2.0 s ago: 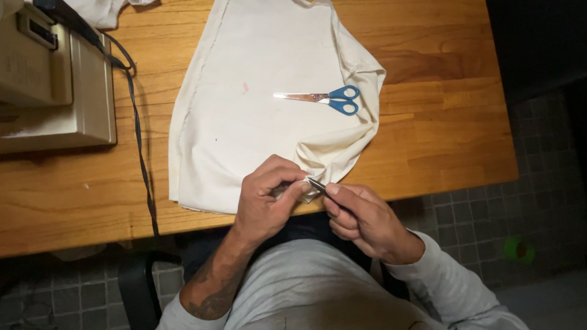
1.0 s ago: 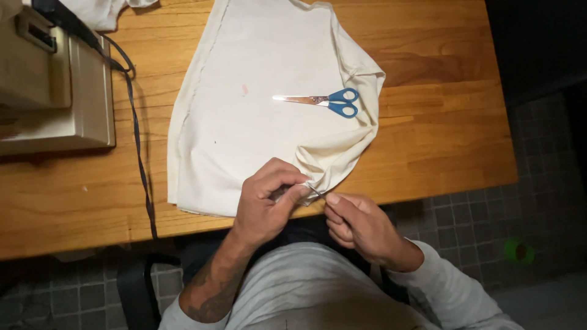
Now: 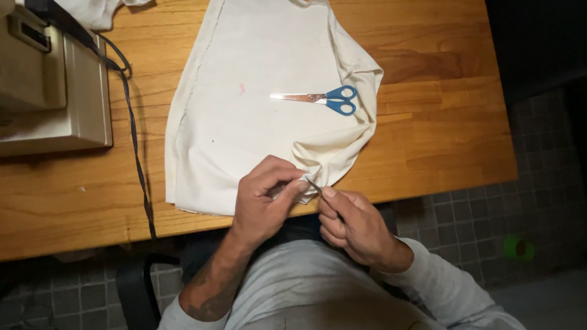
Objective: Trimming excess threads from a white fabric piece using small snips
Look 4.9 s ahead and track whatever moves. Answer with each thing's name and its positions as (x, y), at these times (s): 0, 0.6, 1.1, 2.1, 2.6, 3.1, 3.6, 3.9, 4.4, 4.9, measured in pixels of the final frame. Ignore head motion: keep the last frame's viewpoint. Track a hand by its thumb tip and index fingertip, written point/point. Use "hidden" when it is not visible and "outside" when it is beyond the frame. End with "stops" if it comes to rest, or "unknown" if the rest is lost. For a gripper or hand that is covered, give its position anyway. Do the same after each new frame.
purple thread snips: (318, 190) (323, 193) (319, 192) (351, 151) (336, 159) (318, 182) (315, 182) (315, 180) (309, 183) hidden
left hand: (307, 181)/(307, 176) (311, 185)/(310, 177) (308, 184)/(312, 184) (296, 170)/(295, 170) (301, 194)/(307, 173) (296, 201)/(296, 161) (297, 201)/(296, 159) (296, 201)/(294, 161) (297, 201)/(300, 165) (296, 204)/(299, 165)
right hand: (328, 187)/(333, 215) (330, 187)/(336, 216) (329, 189)/(340, 218) (328, 149)/(331, 149) (318, 167)/(320, 150) (327, 188)/(321, 171) (323, 188)/(315, 170) (325, 188)/(316, 168) (325, 193)/(314, 172) (323, 191)/(324, 179)

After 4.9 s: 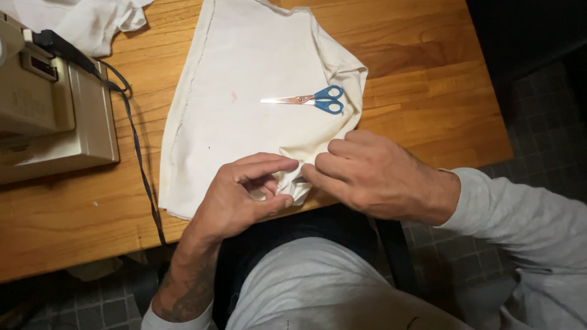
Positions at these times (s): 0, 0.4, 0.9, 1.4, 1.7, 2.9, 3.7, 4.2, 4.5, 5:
white fabric piece: (258, 114) (259, 114) (258, 114) (259, 114) (260, 115) (248, 107) (259, 104) (236, 75) (239, 64) (226, 50)
purple thread snips: hidden hidden hidden hidden hidden (283, 170) (304, 154) (265, 40) (261, 11) (258, 20)
left hand: (292, 201)/(292, 164) (294, 202)/(294, 165) (293, 202)/(293, 161) (291, 202)/(290, 155) (291, 203)/(290, 154) (284, 200)/(281, 141) (299, 208)/(286, 192) (221, 79)/(222, 66) (216, 55)/(216, 44) (209, 80)/(209, 81)
right hand: (311, 184)/(313, 173) (306, 184)/(313, 175) (310, 180)/(313, 173) (308, 180)/(312, 173) (308, 177)/(310, 171) (299, 175)/(296, 165) (299, 196)/(289, 163) (247, 70)/(247, 61) (243, 31)/(246, 31) (252, 38)/(233, 25)

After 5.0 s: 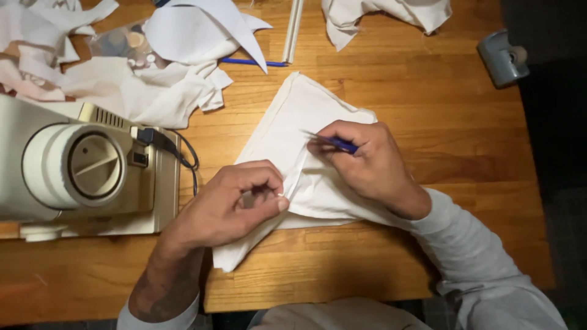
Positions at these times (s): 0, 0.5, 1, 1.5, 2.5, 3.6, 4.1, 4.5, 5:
white fabric piece: (301, 170) (309, 165) (302, 160) (301, 158) (303, 158) stops
purple thread snips: (333, 142) (322, 159) (309, 167) (303, 179) (299, 176) (301, 179) stops
left hand: (284, 202)/(283, 202) (284, 189)/(292, 192) (290, 205)/(300, 161) (289, 206)/(299, 161) (289, 213)/(301, 160) (289, 218)/(301, 155) (289, 223)/(303, 155) stops
right hand: (323, 153)/(310, 145) (311, 166)/(305, 165) (318, 180)/(313, 161) (311, 187)/(306, 160) (316, 178)/(306, 164) (317, 183)/(308, 169) stops

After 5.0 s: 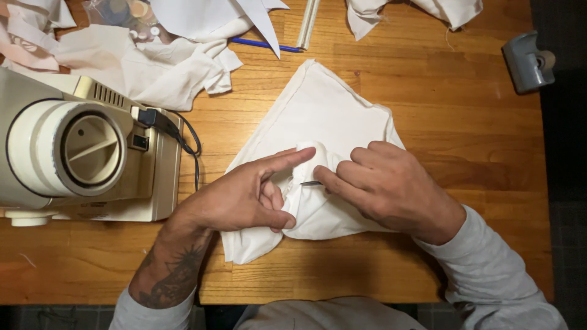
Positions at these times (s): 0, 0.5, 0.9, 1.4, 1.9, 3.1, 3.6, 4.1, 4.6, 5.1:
purple thread snips: (312, 183) (317, 184) (338, 145) (342, 158) (372, 134) (308, 164) (304, 168) (304, 171) stops
left hand: (294, 227)/(313, 154) (291, 227)/(309, 150) (296, 232)/(322, 161) (307, 195)/(300, 189) (305, 195)/(311, 160) (306, 192)/(313, 151) (307, 194)/(313, 154) (305, 195)/(314, 155) (304, 199)/(314, 152) (304, 204)/(315, 153)
right hand: (331, 186)/(319, 171) (334, 188)/(327, 173) (309, 175)/(350, 166) (318, 162)/(319, 156) (341, 147)/(334, 136) (338, 164)/(314, 149) (331, 172)/(309, 157) (328, 171)/(310, 160) (329, 179)/(309, 161) (325, 180)/(310, 164)

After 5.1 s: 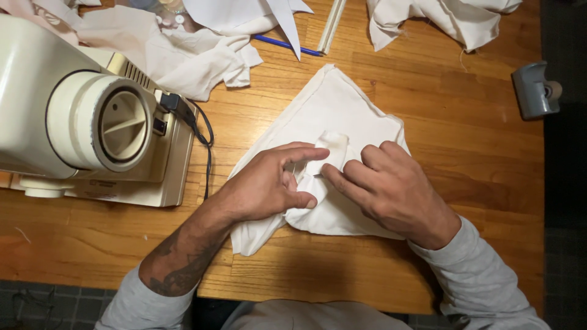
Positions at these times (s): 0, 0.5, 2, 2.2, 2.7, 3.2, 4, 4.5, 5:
white fabric piece: (328, 159) (329, 159) (329, 159) (329, 160) (330, 159) (326, 162) (330, 167) (337, 164) (349, 166)
purple thread snips: (319, 176) (321, 178) (320, 179) (323, 179) (319, 179) (374, 139) (357, 162) (430, 138) (444, 144)
left hand: (315, 206)/(330, 157) (313, 208)/(329, 156) (313, 212)/(331, 156) (314, 211)/(329, 154) (313, 214)/(330, 154) (316, 207)/(321, 129) (302, 169)/(315, 157) (297, 164)/(299, 161) (326, 187)/(323, 140)
right hand: (342, 183)/(327, 166) (346, 182)/(330, 168) (341, 184)/(329, 170) (342, 184)/(326, 169) (343, 184)/(325, 168) (334, 159)/(347, 132) (338, 171)/(333, 164) (414, 142)/(400, 123) (411, 139)/(407, 143)

